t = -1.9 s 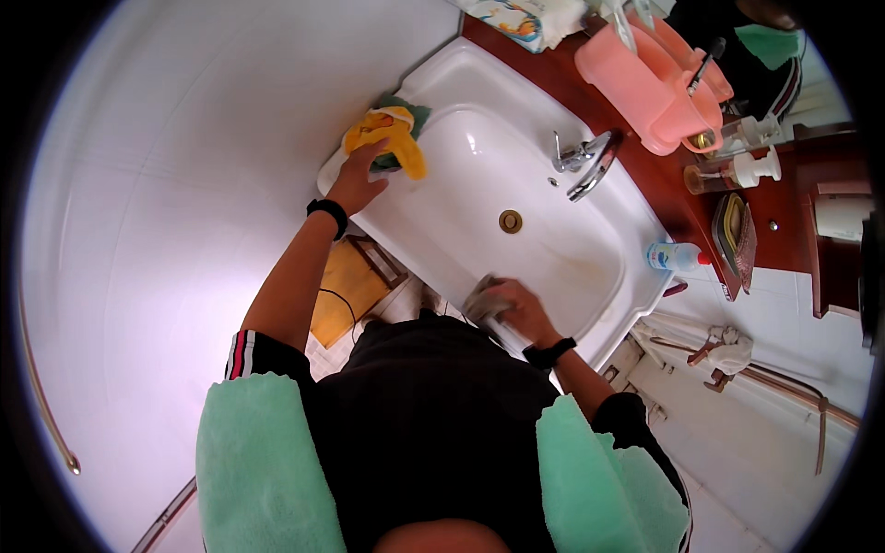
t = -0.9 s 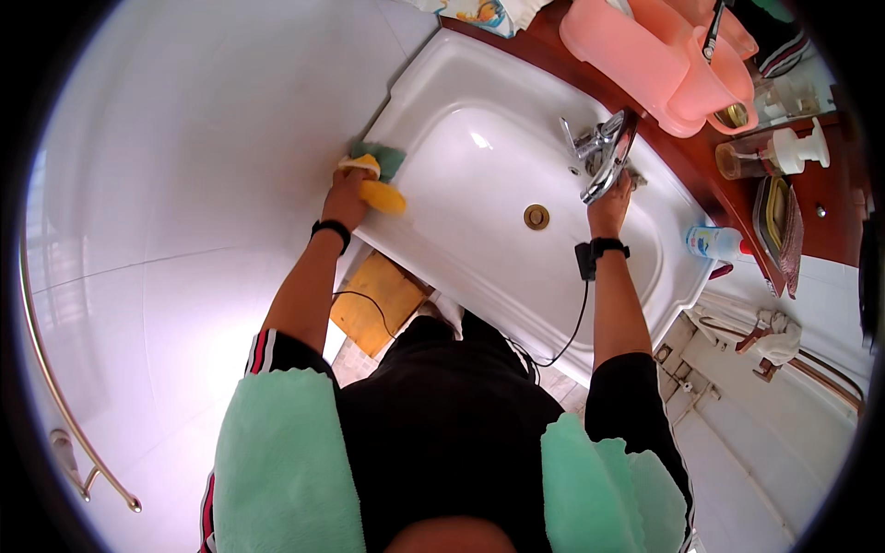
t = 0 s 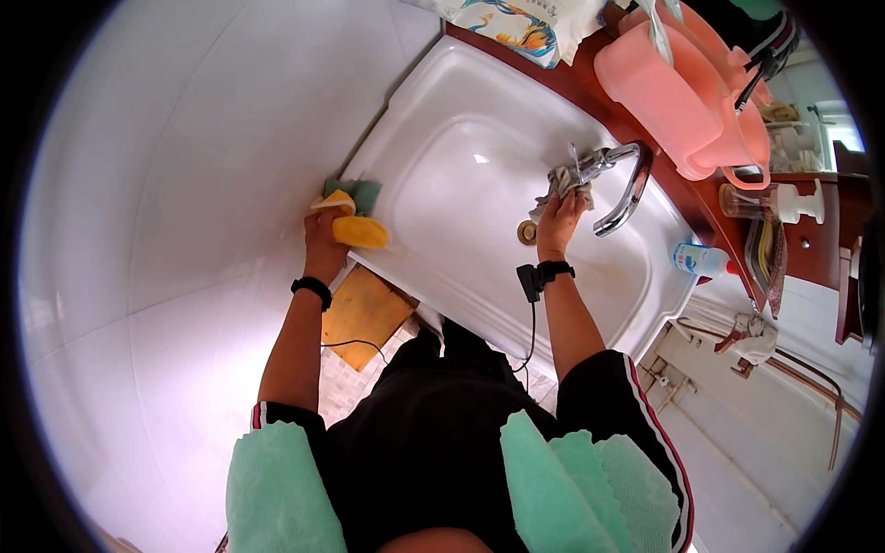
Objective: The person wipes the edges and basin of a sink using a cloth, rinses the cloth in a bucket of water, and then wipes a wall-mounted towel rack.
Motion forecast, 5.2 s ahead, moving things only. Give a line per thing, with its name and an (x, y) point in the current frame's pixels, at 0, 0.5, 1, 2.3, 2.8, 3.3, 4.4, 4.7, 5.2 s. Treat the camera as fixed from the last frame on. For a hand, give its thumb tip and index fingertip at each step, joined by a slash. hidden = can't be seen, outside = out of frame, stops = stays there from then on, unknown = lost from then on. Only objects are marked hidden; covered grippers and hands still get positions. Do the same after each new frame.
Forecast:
grey wiping cloth: (561, 189) (538, 137) (459, 78) (339, 220) (481, 307) (524, 277) (413, 82) (454, 68) (508, 105)
yellow and green cloth bundle: (348, 214) (348, 214) (355, 214) (325, 326) (321, 312) (331, 246) (350, 209) stops
left hand: (347, 236)/(339, 212) (350, 237)/(341, 212) (352, 240)/(346, 215) (335, 340)/(321, 323) (328, 326)/(319, 308) (338, 272)/(325, 245) (349, 236)/(353, 202) (354, 229)/(358, 191) (357, 240)/(357, 199)
right hand: (555, 195)/(570, 187) (527, 150)/(546, 134) (444, 100)/(452, 82) (344, 246)/(330, 232) (487, 329)/(468, 313) (525, 279)/(532, 258) (435, 96)/(426, 76) (470, 80)/(465, 67) (503, 117)/(499, 95)

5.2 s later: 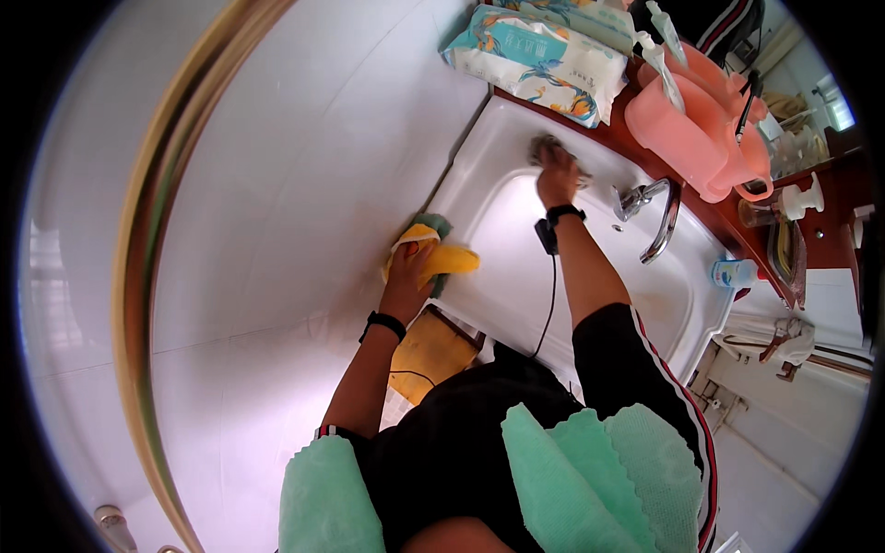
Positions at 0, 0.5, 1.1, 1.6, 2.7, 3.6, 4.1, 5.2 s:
grey wiping cloth: (552, 155) (502, 225) (611, 333) (513, 303) (675, 318) (659, 329) (677, 245) (644, 271)
left hand: (431, 286)/(430, 248) (419, 330)/(418, 299) (405, 403)/(408, 392) (452, 352)/(455, 340) (507, 313)/(494, 288) (527, 335)/(504, 298) (537, 341)/(509, 300) (538, 347)/(510, 300)
right hand: (548, 166)/(543, 146) (515, 230)/(503, 219) (613, 341)/(616, 328) (522, 323)/(517, 302) (674, 337)/(677, 318) (665, 345)/(660, 330) (681, 256)/(685, 237) (648, 282)/(640, 270)

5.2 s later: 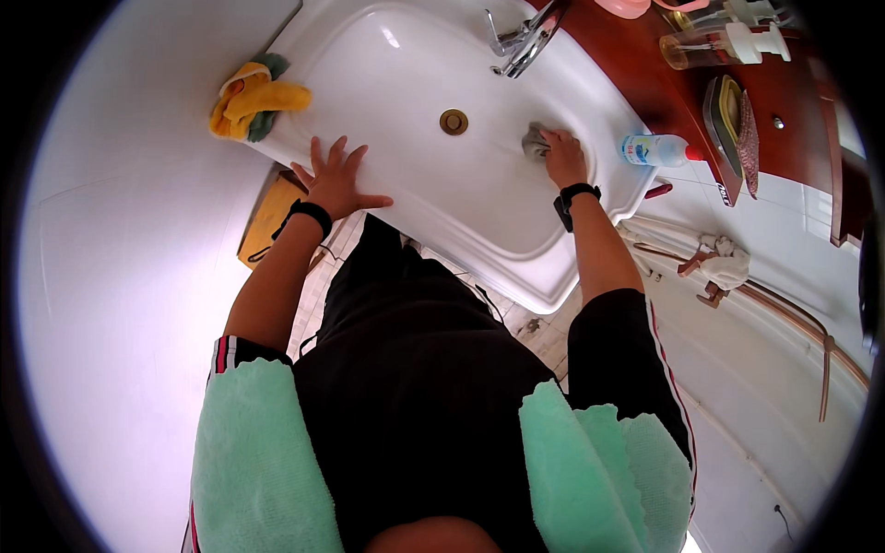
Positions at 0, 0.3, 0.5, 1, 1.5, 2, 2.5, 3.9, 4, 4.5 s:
grey wiping cloth: (538, 141) (456, 186) (535, 152) (493, 113) (430, 141) (500, 170) (397, 164) (493, 162) (493, 163) (374, 106)
right hand: (542, 154)/(533, 140) (473, 208)/(457, 186) (549, 155)/(542, 143) (506, 133)/(496, 111) (443, 162)/(429, 147) (504, 189)/(490, 174) (409, 173)/(393, 146) (486, 175)/(486, 156) (490, 179)/(489, 159) (398, 131)/(375, 116)

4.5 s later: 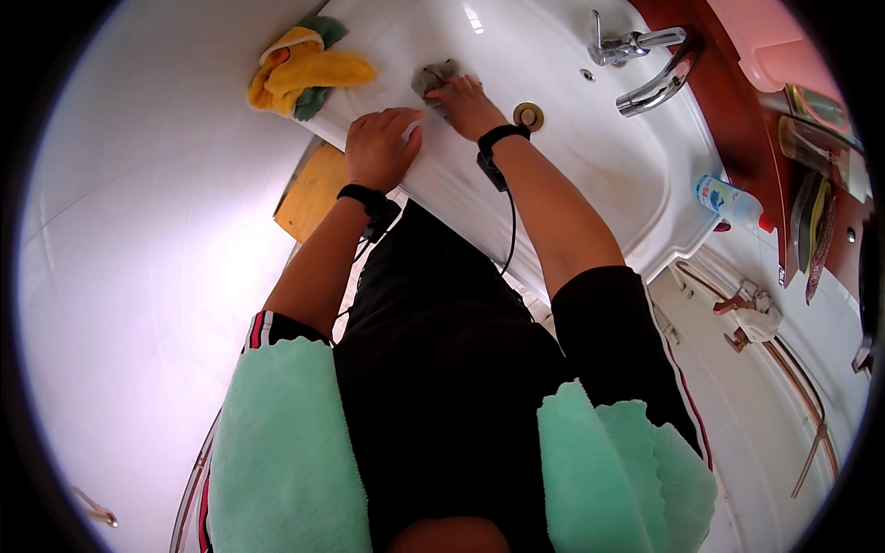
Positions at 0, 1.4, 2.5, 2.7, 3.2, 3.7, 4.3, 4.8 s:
grey wiping cloth: (436, 82) (466, 37) (555, 218) (621, 171) (640, 216) (587, 281) (578, 287) (452, 176)
right hand: (460, 113)/(436, 93) (467, 51)/(466, 42) (575, 225)/(570, 221) (631, 191)/(620, 184) (651, 246)/(644, 226) (600, 299)/(597, 289) (570, 309)/(575, 289) (462, 212)/(459, 177)

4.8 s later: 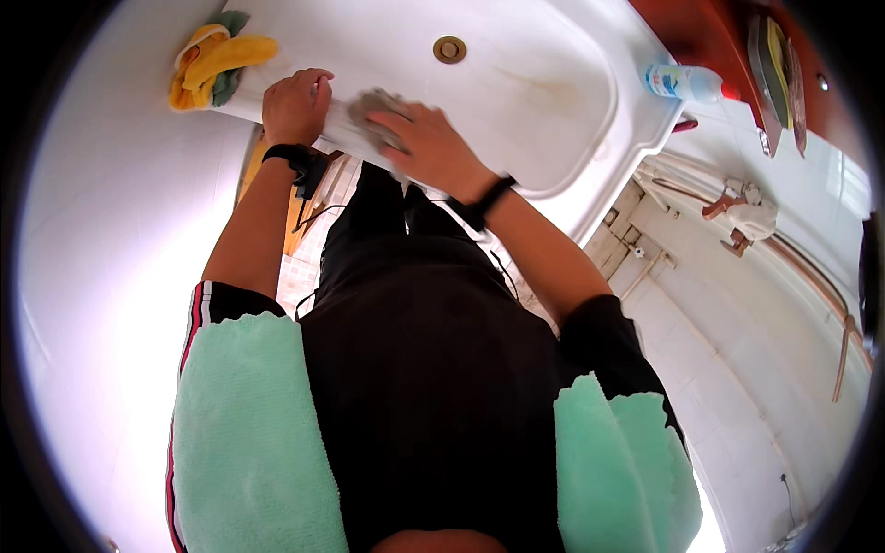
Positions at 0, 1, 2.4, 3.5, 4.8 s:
grey wiping cloth: (379, 118) (482, 180) (619, 147) (635, 118) (598, 84)
left hand: (325, 81)/(328, 78) (320, 74)/(326, 62) (344, 101)/(334, 80) (337, 107)/(311, 79) (346, 117)/(321, 90)
right hand: (398, 152)/(386, 117) (494, 221)/(475, 192) (596, 159)/(617, 143) (636, 122)/(658, 113) (588, 97)/(597, 70)

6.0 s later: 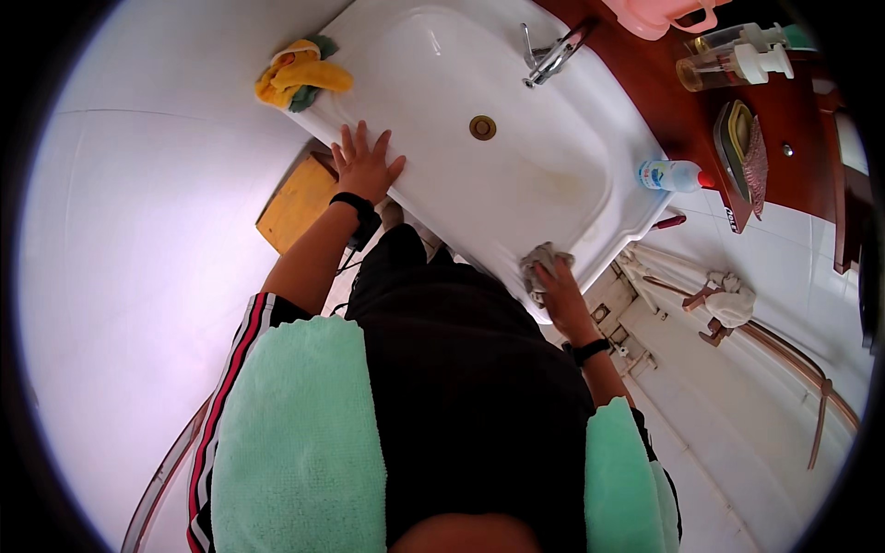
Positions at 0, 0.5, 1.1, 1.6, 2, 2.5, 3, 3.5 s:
grey wiping cloth: (543, 267) (392, 145) (414, 180) (366, 146) (539, 283) (550, 308) (573, 284) (604, 248)
left hand: (400, 160)/(386, 133) (375, 154)/(377, 127) (296, 191)/(303, 184) (307, 182)/(314, 174) (366, 148)/(372, 116) (371, 157)/(376, 123) (367, 157)/(374, 123) (362, 156)/(369, 122)
right hand: (550, 288)/(540, 261) (387, 181)/(380, 145) (420, 216)/(404, 174) (379, 181)/(359, 142) (524, 313)/(536, 279) (526, 316)/(563, 306) (569, 282)/(589, 283) (589, 251)/(622, 250)

